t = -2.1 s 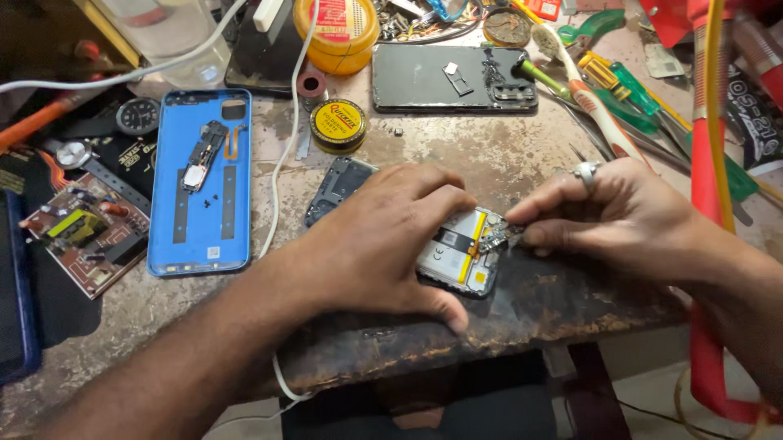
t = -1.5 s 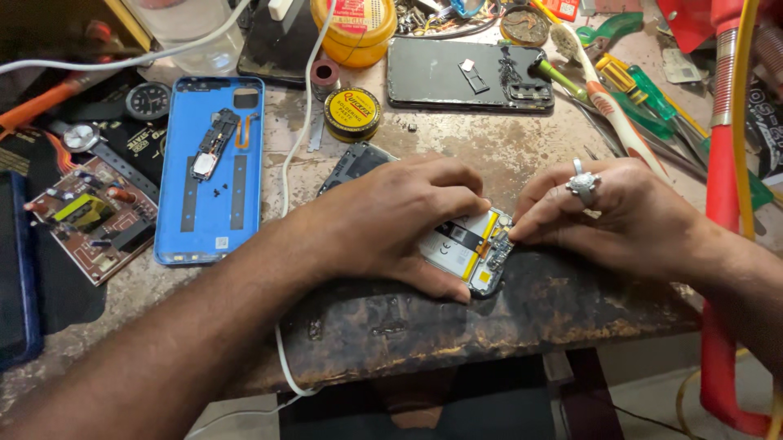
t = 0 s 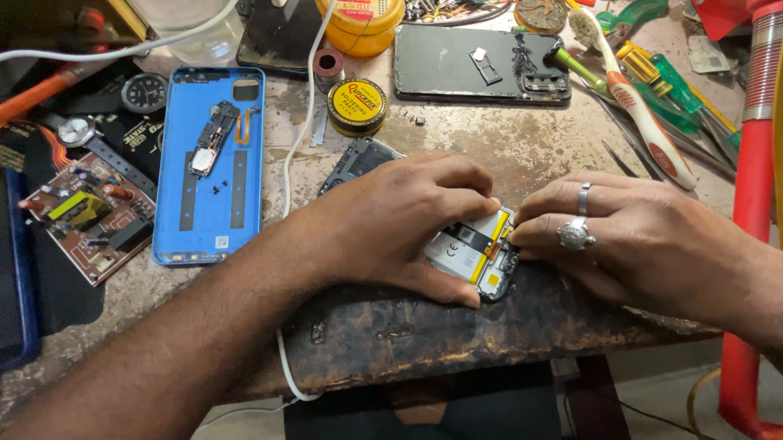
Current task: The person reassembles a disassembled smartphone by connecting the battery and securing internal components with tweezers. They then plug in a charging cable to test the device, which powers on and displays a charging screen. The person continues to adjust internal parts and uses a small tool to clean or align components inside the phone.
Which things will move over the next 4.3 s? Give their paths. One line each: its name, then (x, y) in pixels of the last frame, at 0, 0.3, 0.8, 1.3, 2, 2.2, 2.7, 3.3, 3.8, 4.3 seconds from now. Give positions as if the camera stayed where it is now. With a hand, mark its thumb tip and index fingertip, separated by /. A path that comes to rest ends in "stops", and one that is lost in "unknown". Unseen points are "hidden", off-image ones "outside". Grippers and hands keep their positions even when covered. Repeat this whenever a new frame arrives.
opened smartphone with exposed battery: (418, 220) (415, 223) (403, 223) (392, 231) (404, 237) (411, 238) (425, 232) (432, 221) (431, 211) (431, 202)
small charging port circuit board: (507, 253) (503, 258) (497, 253) (486, 268) (495, 275) hidden hidden hidden hidden (531, 236)
left hand: (469, 306)/(488, 207) (469, 312)/(487, 209) (457, 318)/(479, 210) (445, 332)/(471, 221) (456, 336)/(482, 226) (465, 338)/(490, 227) (483, 338)/(508, 220) (492, 327)/(518, 209) (489, 314)/(514, 200) (490, 304)/(514, 190)
right hand: (546, 267)/(517, 243) (552, 281)/(512, 257) (551, 287)/(501, 261) (544, 296)/(479, 278) (536, 293)/(489, 283) (556, 291)/(502, 285) (578, 282)/(517, 266) (590, 291)/(528, 268) (573, 264)/(525, 254) (593, 264)/(529, 252)

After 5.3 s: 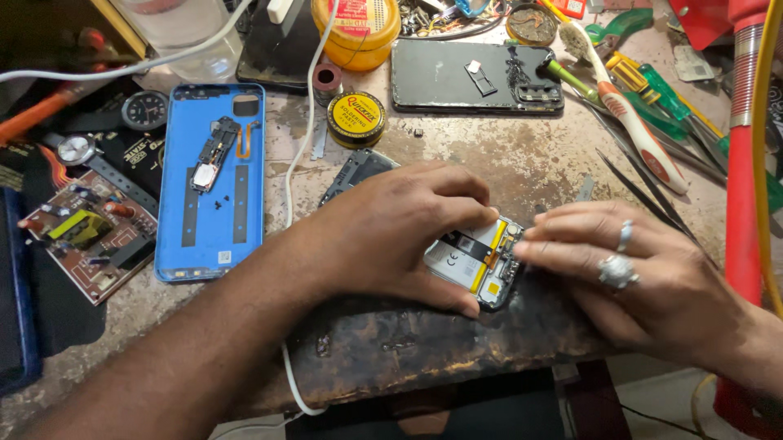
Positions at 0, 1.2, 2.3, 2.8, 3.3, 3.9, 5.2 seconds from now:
opened smartphone with exposed battery: (421, 230) (414, 214) (397, 197) (386, 193) (385, 192) (384, 190) (382, 175)
small charging port circuit board: (509, 259) (504, 247) (485, 230) (478, 227) (476, 225) (477, 222) (484, 207)
left hand: (470, 318)/(491, 221) (461, 315)/(476, 211) (441, 293)/(460, 194) (431, 286)/(448, 190) (430, 281)/(445, 190) (430, 277)/(444, 189) (432, 263)/(444, 175)
right hand: (558, 278)/(526, 252) (550, 243)/(516, 230) (538, 247)/(486, 212) (536, 221)/(484, 204) (527, 215)/(483, 202) (529, 216)/(487, 199) (545, 201)/(503, 177)

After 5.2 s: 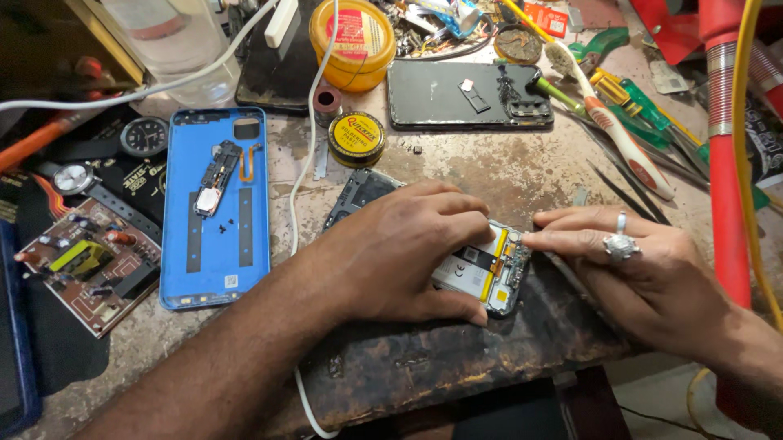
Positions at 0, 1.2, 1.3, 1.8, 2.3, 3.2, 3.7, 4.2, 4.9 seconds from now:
opened smartphone with exposed battery: (425, 243) (430, 250) (431, 250) (459, 259) (455, 265) (460, 274) (444, 278) (444, 272) (445, 266)
black metal tweezers: (633, 199) (633, 199) (633, 199) (711, 220) (737, 226) outside (744, 265) (725, 235) (696, 203)
small charging port circuit board: (516, 266) (521, 273) (523, 273) (557, 285) (557, 291) (561, 300) (550, 295) (548, 288) (547, 281)
left hand: (479, 328)/(482, 242) (489, 332)/(511, 230) (494, 333)/(513, 232) (524, 343)/(546, 235) (526, 362)/(523, 231) (524, 357)/(562, 258) (520, 360)/(542, 253) (519, 356)/(535, 239) (518, 347)/(535, 233)
right hand: (572, 261)/(535, 241) (623, 240)/(613, 213) (628, 248)/(623, 221) (692, 239)/(699, 214) (717, 227)/(734, 169) (781, 317)/(770, 266) (678, 264)/(692, 236) (629, 248)/(644, 228) (616, 221)/(622, 208)

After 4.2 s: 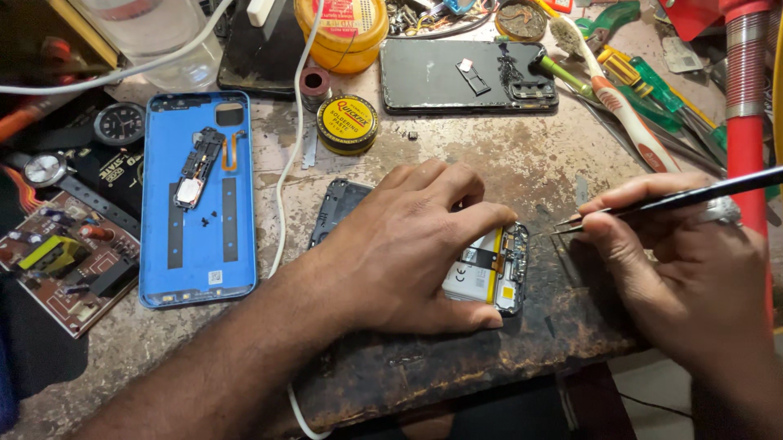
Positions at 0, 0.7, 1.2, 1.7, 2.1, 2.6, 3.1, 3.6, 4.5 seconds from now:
opened smartphone with exposed battery: (417, 247) (418, 241) (415, 239) (414, 233) (414, 229) (417, 226) (416, 226) (422, 235) (424, 227)
black metal tweezers: (675, 199) (652, 171) (644, 165) (634, 166) (632, 164) (634, 164) (635, 164) (653, 170) (647, 170)
small charging port circuit board: (517, 260) (516, 253) (513, 249) (510, 242) (510, 238) (513, 235) (512, 238) (523, 247) (523, 237)
left hand: (489, 327)/(506, 213) (488, 318)/(505, 207) (486, 316)/(503, 206) (484, 305)/(500, 198) (490, 310)/(496, 201) (485, 305)/(486, 210) (492, 302)/(512, 212) (502, 303)/(515, 223) (502, 299)/(513, 196)
right hand: (598, 220)/(613, 200) (585, 194)/(593, 181) (578, 190)/(585, 179) (569, 190)/(580, 178) (567, 188)/(578, 174) (568, 186)/(581, 173) (569, 188)/(580, 174) (588, 186)/(598, 176) (583, 192)/(593, 179)

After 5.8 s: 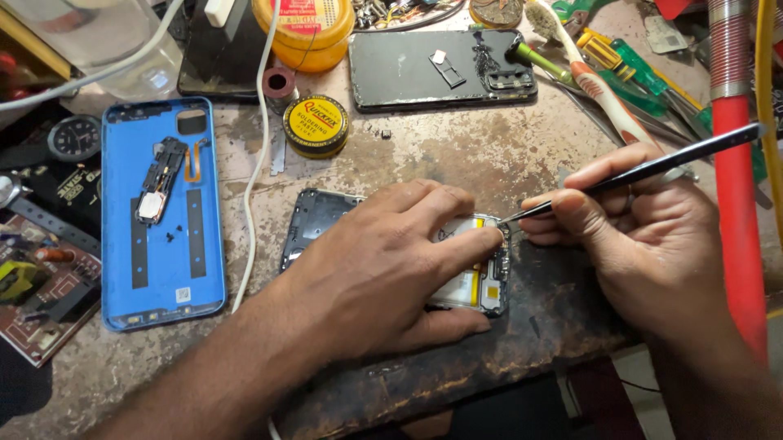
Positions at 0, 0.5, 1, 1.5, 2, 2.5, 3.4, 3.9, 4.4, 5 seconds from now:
opened smartphone with exposed battery: (394, 252) (400, 250) (404, 251) (407, 252) (408, 251) (404, 260) (403, 271) (389, 255) (392, 258) (395, 258)
black metal tweezers: (629, 177) (631, 180) (630, 180) (631, 182) (629, 185) (728, 158) (533, 165) stops
small charging port circuit board: (500, 259) (507, 256) (513, 259) (518, 261) (518, 260) (517, 270) (530, 266) hidden hidden hidden
left hand: (486, 328)/(490, 231) (490, 325)/(498, 231) (493, 329)/(504, 233) (498, 332)/(509, 235) (502, 330)/(514, 235) (504, 345)/(519, 244) (508, 385)/(519, 212) (478, 323)/(478, 232) (502, 259)/(482, 241) (506, 264)/(487, 239)
right hand: (563, 197)/(576, 183) (570, 200)/(580, 185) (572, 199)/(583, 185) (576, 201)/(588, 188) (579, 203)/(590, 187) (703, 188)/(769, 91) (542, 238)/(506, 215) (527, 221)/(500, 195) (525, 218)/(502, 198) (525, 222)/(503, 188)

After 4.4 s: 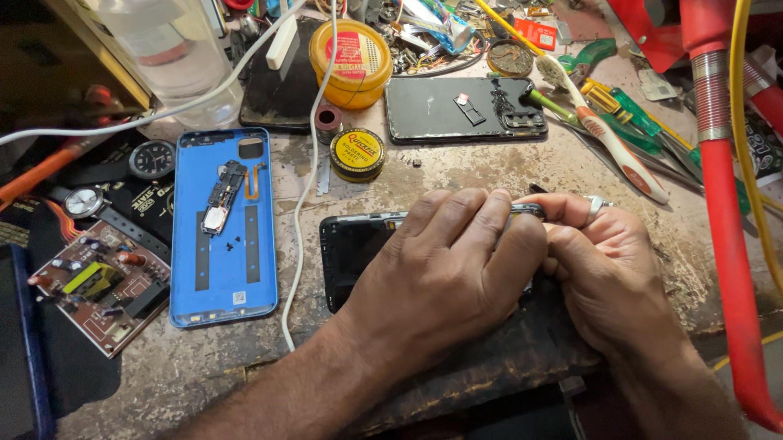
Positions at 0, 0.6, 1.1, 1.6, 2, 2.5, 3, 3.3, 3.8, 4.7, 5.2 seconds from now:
opened smartphone with exposed battery: (431, 258) (432, 258) (447, 249) (463, 256) (439, 168) (472, 272) (488, 271) stops
white charging cable: (286, 328) (286, 328) (286, 328) (286, 328) (286, 328) (286, 328) (286, 328) (286, 328) (349, 415) (418, 375) (414, 385)
small charging port circuit board: hidden hidden hidden (560, 244) (565, 253) (570, 265) (583, 267) (583, 267) (583, 267) (583, 267) (580, 273)
left hand: (524, 250)/(511, 235) (527, 254)/(514, 234) (534, 287)/(542, 209) (502, 325)/(499, 196) (512, 227)/(463, 131) (524, 363)/(519, 236) (410, 424)/(331, 338) outside outside outside/(661, 399) (561, 352)/(579, 272)
right hand: (537, 228)/(518, 213) (537, 231)/(518, 205) (554, 229)/(534, 202) (613, 227)/(587, 198) outside outside (605, 418)/(620, 400) (607, 311)/(613, 286) (617, 314)/(619, 292) (685, 403)/(643, 380) (655, 298)/(651, 270)

